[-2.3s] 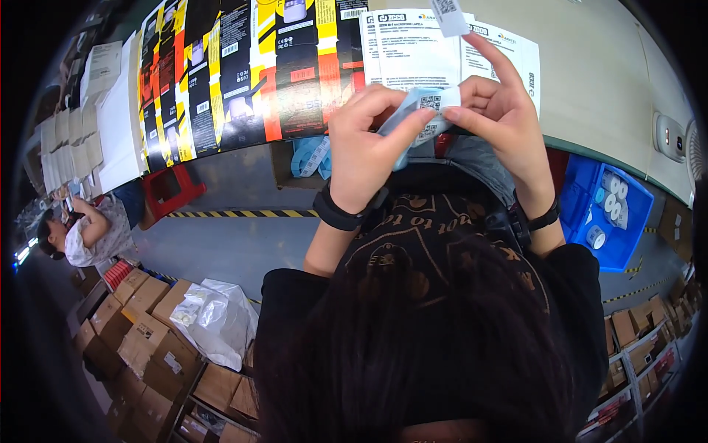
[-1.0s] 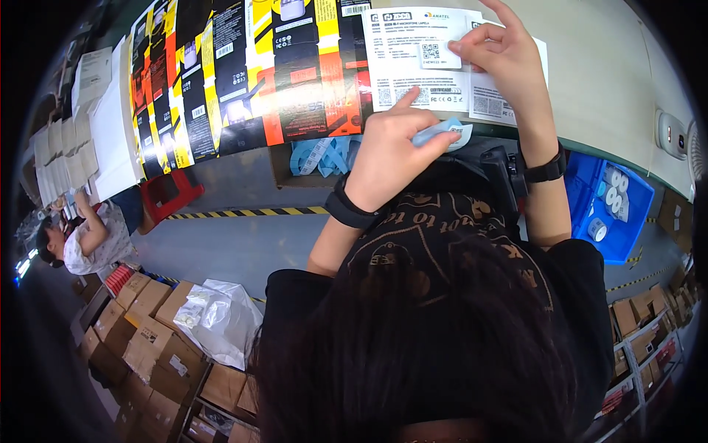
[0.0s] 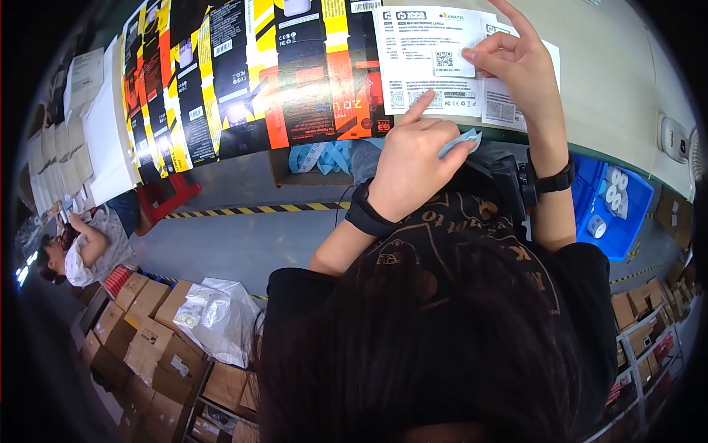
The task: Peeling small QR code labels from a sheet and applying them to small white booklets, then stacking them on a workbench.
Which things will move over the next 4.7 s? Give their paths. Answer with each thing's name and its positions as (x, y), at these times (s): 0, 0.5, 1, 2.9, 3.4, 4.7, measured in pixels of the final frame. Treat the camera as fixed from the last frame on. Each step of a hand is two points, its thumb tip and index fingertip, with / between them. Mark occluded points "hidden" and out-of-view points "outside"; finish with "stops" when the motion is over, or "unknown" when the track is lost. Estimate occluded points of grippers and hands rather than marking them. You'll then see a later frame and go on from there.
light blue label backing strip: (460, 141) (463, 141) (461, 141) (443, 153) stops
left hand: (469, 144)/(453, 143) (470, 145)/(455, 146) (470, 145)/(453, 146) (450, 153)/(432, 155) stops
right hand: (486, 71)/outside (482, 71)/outside (456, 42)/outside (452, 55)/(453, 55) (450, 55)/(453, 55) (449, 74)/(474, 58)

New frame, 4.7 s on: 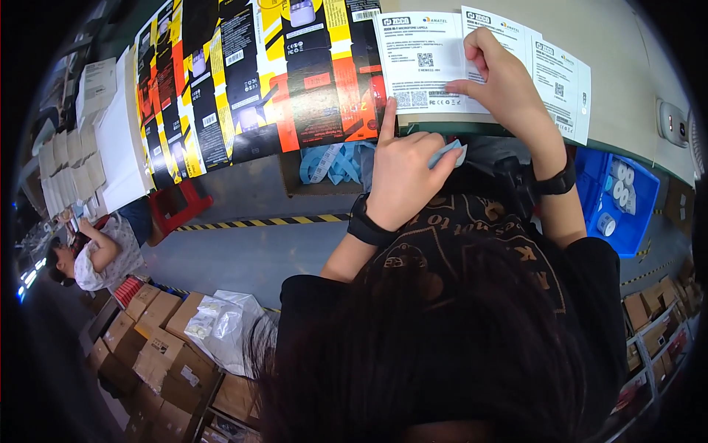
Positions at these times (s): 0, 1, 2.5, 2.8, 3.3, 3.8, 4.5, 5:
light blue label backing strip: (449, 153) (454, 149) (451, 128) (442, 127) (439, 132) (444, 140) stops
small QR code label: hidden hidden (482, 127) (464, 119) (472, 77) (437, 59) stops
small QR code label: hidden hidden (466, 55) (465, 51) (507, 15) hidden hidden hidden
small white booklet: (421, 63) (450, 63) (503, 62) stops
left hand: (456, 151)/(437, 154) (464, 149)/(446, 146) (473, 128)/(462, 106) (458, 126)/(458, 110) (453, 134)/(432, 135) (455, 142)/(433, 143) stops
right hand: (449, 75)/(471, 58) (438, 108)/(411, 65) (485, 133)/(483, 70) (475, 128)/(477, 69) (492, 81)/(511, 28) (467, 73)/(498, 2) (457, 66)/(482, 5) (467, 72)/outside

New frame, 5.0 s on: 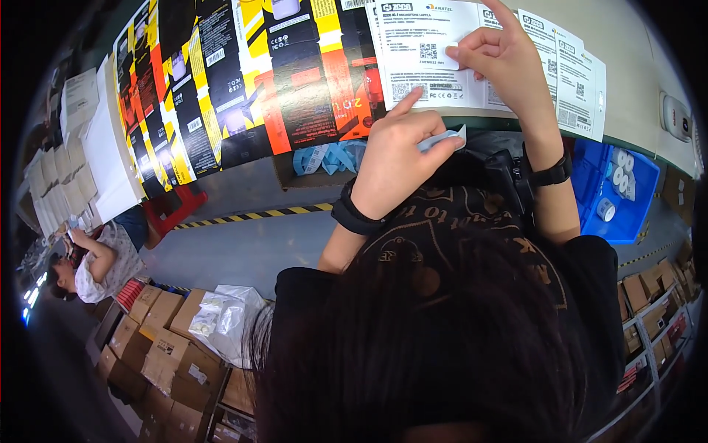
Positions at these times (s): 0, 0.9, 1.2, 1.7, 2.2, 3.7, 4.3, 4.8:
small QR code label: hidden hidden hidden outside (367, 15) hidden (429, 54) (426, 53)
small white booklet: (429, 54) (429, 54) (429, 54) (429, 54) (444, 54) (497, 55) stops
left hand: (455, 139)/(433, 141) (457, 140)/(433, 141) (457, 140)/(433, 141) (445, 142)/(420, 149) (438, 133)/(419, 141) (445, 136)/(422, 144) stops
right hand: (470, 64)/outside (432, 61)/(463, 4) (448, 46)/(471, 2) (440, 60)/(449, 10) (432, 73)/(392, 28) unknown

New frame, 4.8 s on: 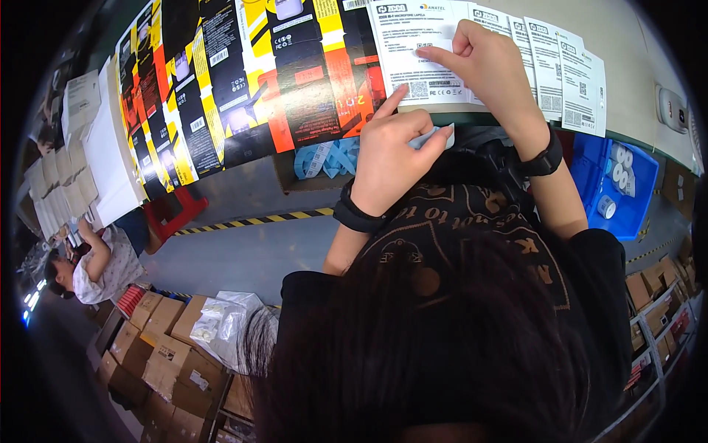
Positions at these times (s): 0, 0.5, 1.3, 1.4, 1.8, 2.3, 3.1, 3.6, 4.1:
light blue label backing strip: (436, 137) (436, 137) (429, 136) (430, 137) (442, 136) (448, 143) (470, 147) (458, 130) (469, 126)
small QR code label: (426, 52) (425, 50) hidden hidden hidden hidden hidden (532, 65) hidden
small QR code label: hidden hidden hidden hidden hidden hidden hidden (468, 119) (521, 56)
small white booklet: (421, 53) (421, 53) (424, 53) (424, 54) (440, 55) (468, 58) (517, 61) stops
small white booklet: hidden hidden hidden hidden (403, 57) (431, 58) (458, 58) (467, 55) (467, 55)
left hand: (447, 130)/(423, 141) (446, 130)/(423, 139) (437, 128)/(413, 141) (438, 126)/(417, 141) (453, 133)/(426, 143) (458, 132)/(437, 140) (473, 141)/(456, 147) (475, 115)/(455, 112) (476, 129)/(461, 126)
right hand: (426, 52)/(467, 61) (445, 43)/(467, 29) (409, 96)/(378, 53) (408, 96)/(376, 53) (433, 96)/(406, 49) (457, 93)/(432, 53) (510, 89)/(494, 56) (487, 123)/(482, 112) (542, 58)/(537, 56)

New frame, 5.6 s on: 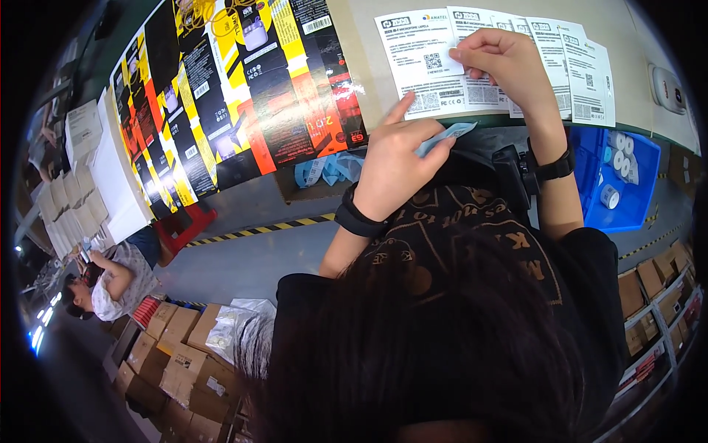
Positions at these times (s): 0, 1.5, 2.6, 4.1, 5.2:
light blue label backing strip: (446, 136) (451, 138) (377, 116) (487, 85) (435, 140)
small white booklet: (425, 64) (425, 64) (425, 64) (504, 31) hidden
left hand: (449, 139)/(441, 136) (453, 141)/(443, 139) (375, 108)/(371, 91) (517, 91)/(510, 85) (519, 164)/(525, 151)
right hand: (456, 54)/(458, 53) (457, 58)/(464, 19) (630, 83)/(635, 66) (519, 52)/(531, 13) unknown

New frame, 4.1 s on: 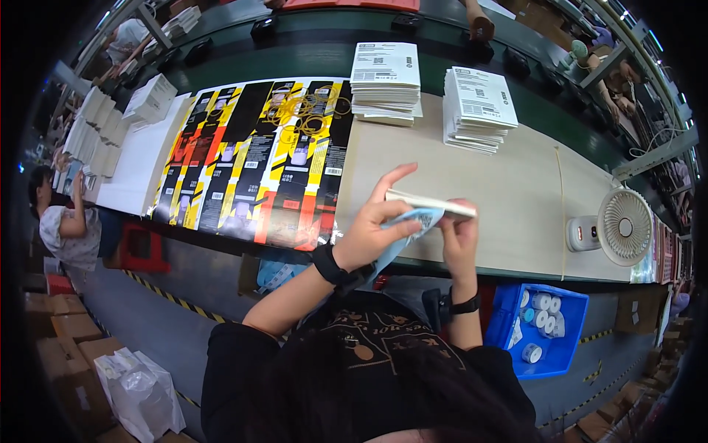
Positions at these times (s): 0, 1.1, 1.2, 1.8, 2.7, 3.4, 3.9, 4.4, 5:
light blue label backing strip: (407, 230) (376, 284) stops
small white booklet: (431, 204) (384, 66) (385, 65) (382, 62) hidden hidden hidden hidden hidden
tall stack of white booklets: (386, 82) (386, 82) (386, 82) (385, 86) (388, 88) (396, 113) (378, 147) (376, 145) (389, 153)
left hand: (416, 229)/(415, 227) (436, 312)/(443, 304) (438, 311)/(446, 302) (352, 194)/(355, 168) (378, 70)/(381, 77) (377, 109)/(373, 94) (362, 194)/(343, 115) (361, 195)/(343, 118) (367, 183)/(362, 106)
right hand: (438, 218)/(454, 194) (391, 60)/(418, 49) (392, 58)/(419, 48) (390, 54)/(412, 47) (413, 73)/(402, 79) (416, 125)/(420, 104) (407, 176)/(430, 109) (363, 166)/(364, 117) (424, 125)/(392, 125)

